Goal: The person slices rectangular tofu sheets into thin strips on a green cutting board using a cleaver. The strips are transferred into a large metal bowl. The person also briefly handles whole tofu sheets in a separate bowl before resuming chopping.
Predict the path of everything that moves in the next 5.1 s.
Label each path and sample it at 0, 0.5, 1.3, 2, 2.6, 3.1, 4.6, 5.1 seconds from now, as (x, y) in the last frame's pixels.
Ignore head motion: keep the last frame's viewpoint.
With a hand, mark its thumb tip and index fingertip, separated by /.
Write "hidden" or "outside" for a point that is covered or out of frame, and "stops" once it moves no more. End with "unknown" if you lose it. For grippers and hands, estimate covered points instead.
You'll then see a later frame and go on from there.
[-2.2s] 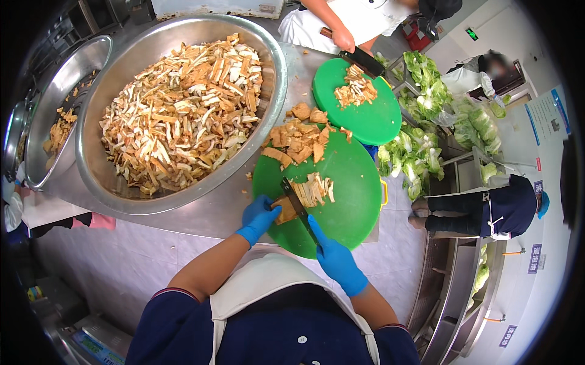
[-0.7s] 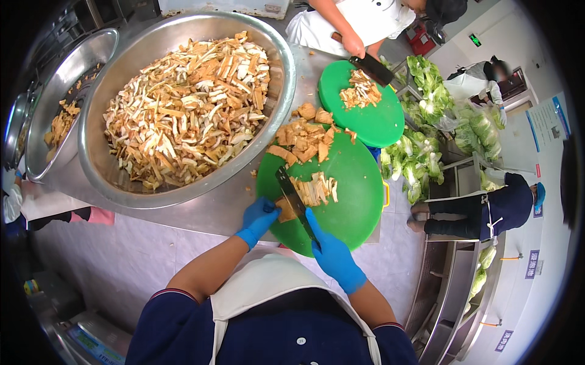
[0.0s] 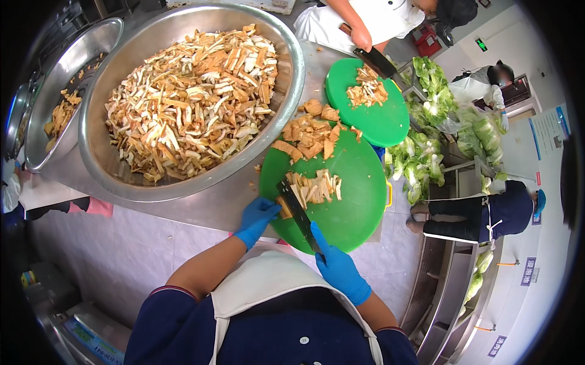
cleaver with wooden handle: (297, 212) (295, 194) (298, 212) (298, 208) (288, 192) (330, 210) (301, 191) (300, 201)
narrow brown tofu piece: (287, 150) (287, 150) (287, 150) (287, 150) (287, 150) (287, 150) (291, 204) (291, 206)
left hand: (278, 207)/(273, 208) (277, 206)/(273, 205) (278, 202)/(275, 201) (278, 203)/(276, 202) (277, 201)/(273, 200) (276, 189)/(276, 183) (287, 205)/(281, 207) (289, 203)/(283, 207)
right hand: (320, 257)/(316, 226) (314, 241)/(313, 208) (320, 257)/(320, 225) (315, 250)/(316, 218) (299, 232)/(306, 202) (331, 255)/(341, 234) (307, 237)/(313, 208) (307, 243)/(311, 214)

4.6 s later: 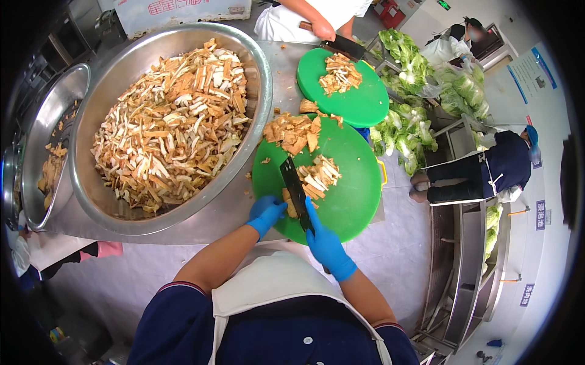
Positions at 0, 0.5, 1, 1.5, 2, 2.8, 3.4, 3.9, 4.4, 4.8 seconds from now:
cleaver with wooden handle: (295, 190) (297, 200) (299, 202) (302, 206) (310, 202) (296, 211) (295, 210) (304, 187) (331, 182) (339, 186)
bunch of thin tofu strips: (319, 175) (319, 175) (319, 175) (319, 175) (319, 175) (319, 175) (319, 175) (319, 175) (323, 178) (333, 169)
left hand: (286, 205)/(281, 208) (287, 203)/(282, 209) (283, 203)/(280, 208) (284, 206)/(281, 210) (296, 203)/(282, 215) (278, 210)/(272, 216) (282, 211)/(276, 214) (281, 208)/(279, 210) (295, 196)/(268, 180) (311, 187)/(292, 165)
right hand: (311, 232)/(310, 203) (312, 237)/(309, 209) (315, 244)/(315, 214) (319, 249)/(320, 218) (325, 246)/(327, 215) (319, 252)/(315, 223) (321, 249)/(312, 220) (321, 227)/(326, 198) (347, 216)/(348, 192) (343, 216)/(343, 211)

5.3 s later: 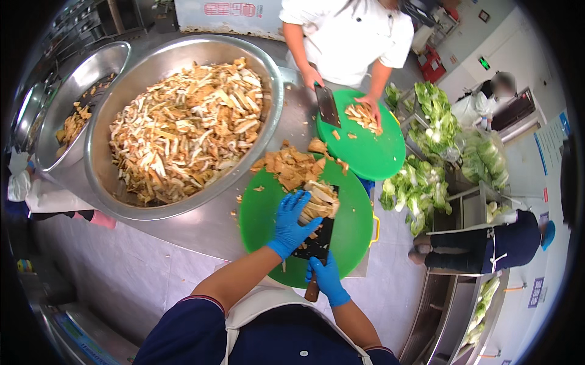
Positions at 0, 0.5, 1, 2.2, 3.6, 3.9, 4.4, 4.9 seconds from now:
cleaver with wooden handle: (318, 234) (245, 125) (352, 242) (337, 237) (339, 237) (340, 238) (351, 224) (348, 215)
bunch of thin tofu strips: (319, 202) (180, 108) hidden hidden hidden hidden hidden hidden
stack of brown tofu sheets: (293, 167) (293, 167) (293, 167) (297, 169) (305, 187) (311, 186) (298, 225) (295, 224)
left hand: (318, 221)/(307, 194) (180, 127)/(159, 114) (274, 266)/(298, 262) (292, 167)/(283, 142) (318, 205)/(307, 177) (310, 214)/(312, 193) (283, 240)/(292, 218) (278, 245)/(283, 226)
right hand: (310, 260)/(314, 249) (253, 179)/(258, 166) (339, 271)/(341, 268) (323, 264)/(324, 262) (327, 261)/(327, 260) (326, 262)/(327, 260) (345, 261)/(360, 237) (349, 251)/(359, 225)

